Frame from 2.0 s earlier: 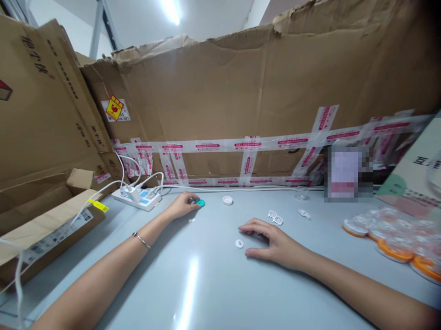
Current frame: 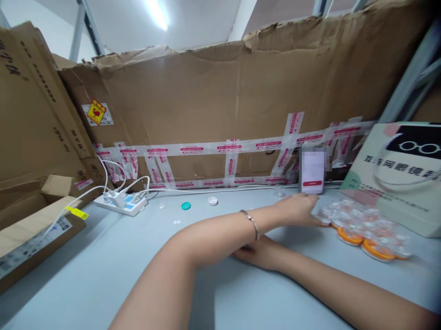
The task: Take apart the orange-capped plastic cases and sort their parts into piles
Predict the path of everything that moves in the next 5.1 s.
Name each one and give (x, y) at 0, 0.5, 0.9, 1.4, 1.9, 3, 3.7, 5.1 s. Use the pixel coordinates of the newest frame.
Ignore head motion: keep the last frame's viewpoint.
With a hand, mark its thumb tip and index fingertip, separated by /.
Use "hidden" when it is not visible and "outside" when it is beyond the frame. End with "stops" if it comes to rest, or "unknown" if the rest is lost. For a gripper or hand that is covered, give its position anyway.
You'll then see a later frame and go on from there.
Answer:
clear plastic case cup: hidden hidden (252, 216) (211, 241) (219, 239) (217, 231) stops
white round case lid: hidden hidden (251, 223) (217, 247) (219, 246) (217, 240) stops
left hand: (329, 226)/(319, 201) (331, 225)/(320, 212) (254, 228)/(251, 216) (212, 252)/(215, 244) (229, 254)/(221, 230) (222, 248)/(218, 236) stops
right hand: (234, 250)/(223, 240) (234, 249)/(224, 233) (231, 244)/(220, 232) (230, 239)/(222, 239) (217, 251)/(222, 239) (221, 241)/(215, 225) (218, 242)/(215, 228) (219, 243)/(218, 234)

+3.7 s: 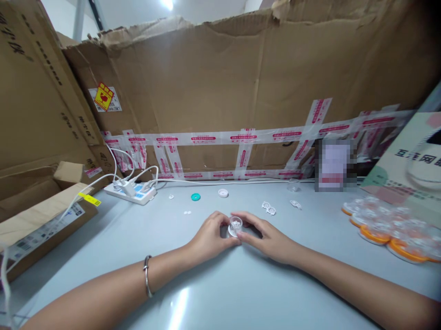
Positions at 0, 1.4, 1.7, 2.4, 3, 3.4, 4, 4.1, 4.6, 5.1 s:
clear plastic case cup: (236, 224) (238, 225) (237, 225) (246, 210) (285, 185) stops
white lens holder stem: hidden hidden hidden (236, 230) (236, 229) (236, 229) (235, 227) (235, 225) (246, 211) (245, 208)
right hand: (236, 234)/(231, 219) (237, 235)/(235, 226) (236, 234)/(236, 227) (242, 216)/(239, 208) (283, 182)/(286, 177) (283, 185)/(287, 180) (243, 218)/(241, 208) (234, 230)/(231, 222) (243, 217)/(240, 219) (243, 209)/(238, 197)

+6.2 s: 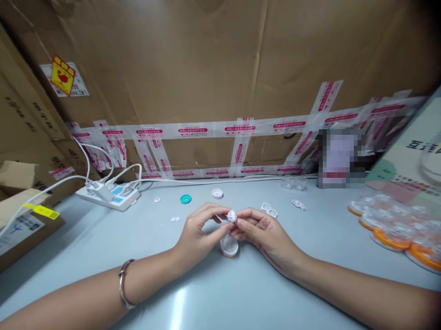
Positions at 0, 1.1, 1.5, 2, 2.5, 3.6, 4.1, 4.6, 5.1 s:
white lens holder stem: (231, 216) (233, 219) (233, 225) (233, 227) (228, 215) (219, 210) (224, 214) (231, 222) (234, 224)
white lens basket flap: hidden hidden hidden (238, 227) (237, 218) (253, 202) (259, 208) (255, 210) (255, 210)
left hand: (229, 224)/(233, 215) (229, 225)/(235, 218) (230, 228)/(238, 220) (232, 231)/(239, 225) (228, 220)/(230, 213) (219, 215)/(225, 206) (220, 216)/(230, 208) (228, 225)/(228, 223) (232, 232)/(239, 222)
right hand: (236, 220)/(233, 219) (238, 219)/(232, 218) (235, 221)/(230, 222) (236, 221)/(234, 225) (241, 209)/(236, 213) (249, 201)/(252, 203) (258, 204)/(258, 207) (235, 226)/(228, 224) (237, 227)/(236, 228)

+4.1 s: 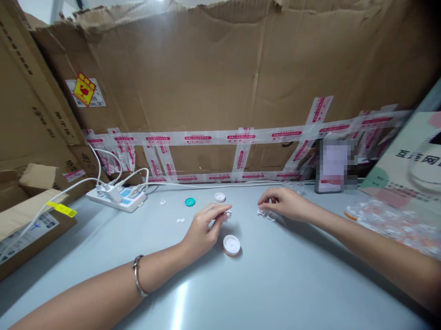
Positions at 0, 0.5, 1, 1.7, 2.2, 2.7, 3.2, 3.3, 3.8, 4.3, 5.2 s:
white lens holder stem: (228, 214) (234, 221) (238, 223) (238, 231) (239, 232) (234, 224) (232, 219) (233, 219) (235, 223) (227, 215) (235, 225)
white lens basket flap: hidden hidden hidden hidden (241, 233) (241, 224) (240, 222) (240, 222) (241, 223) (257, 206) (263, 209)
left hand: (225, 215)/(233, 208) (232, 224)/(232, 222) (236, 229)/(242, 221) (236, 233)/(240, 236) (235, 233)/(241, 236) (234, 229)/(237, 223) (233, 225)/(233, 219) (234, 225)/(233, 219) (234, 228)/(236, 222) (228, 221)/(229, 215) (235, 232)/(237, 225)
right hand: (259, 206)/(259, 209) (238, 224)/(232, 223) (240, 226)/(239, 227) (238, 228)/(232, 230) (238, 231)/(234, 232) (241, 220)/(238, 226) (241, 219)/(237, 219) (239, 224)/(236, 218) (240, 218)/(246, 223) (255, 204)/(256, 208) (234, 230)/(234, 229)

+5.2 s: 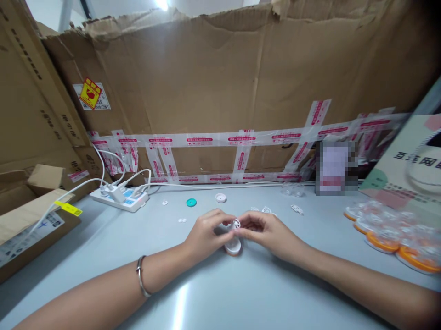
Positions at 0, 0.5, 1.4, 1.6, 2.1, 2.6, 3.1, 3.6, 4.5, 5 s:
white round case lid: (233, 246) (233, 246) (233, 246) (233, 246) (232, 241) (232, 243) (231, 244) (230, 243) (241, 200) (230, 198)
white lens holder stem: (236, 224) (282, 194) (297, 208) stops
left hand: (236, 230)/(238, 224) (236, 231)/(237, 222) (230, 221)/(235, 224) (229, 220)/(234, 229) (232, 261)/(228, 239) (233, 256)/(231, 242) (233, 256)/(231, 244) (235, 266)/(231, 241) (230, 263)/(233, 245) (229, 264)/(232, 245)
right hand: (235, 228)/(235, 227) (277, 194)/(280, 194) (283, 189)/(285, 194) (244, 225)/(245, 221) (234, 252)/(229, 237) (230, 257)/(229, 239) (231, 255)/(228, 244) (231, 252)/(231, 244) (241, 206)/(239, 197) (231, 201)/(228, 193)

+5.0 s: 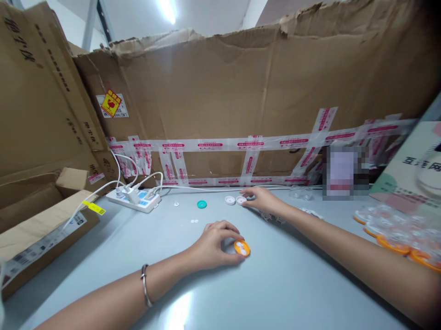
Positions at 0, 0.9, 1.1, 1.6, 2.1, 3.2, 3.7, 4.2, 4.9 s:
orange round cap: (242, 247) (242, 248) (243, 249) (244, 251) (245, 250) (244, 249) (246, 252) (250, 252) (245, 249)
tiny white pad: (240, 245) (240, 246) (240, 247) hidden hidden (200, 221) stops
left hand: (245, 261)/(248, 243) (248, 269)/(246, 245) (243, 252)/(246, 240) (240, 251)/(242, 250) (240, 241)/(239, 245) (225, 241)/(230, 240) (245, 247)/(250, 254) (248, 249)/(246, 253) (242, 242)/(237, 244)
right hand: (242, 204)/(239, 196) (244, 260)/(241, 244) (246, 260)/(243, 246) (245, 262)/(243, 249) (247, 261)/(243, 249) (248, 259)/(244, 248) stops

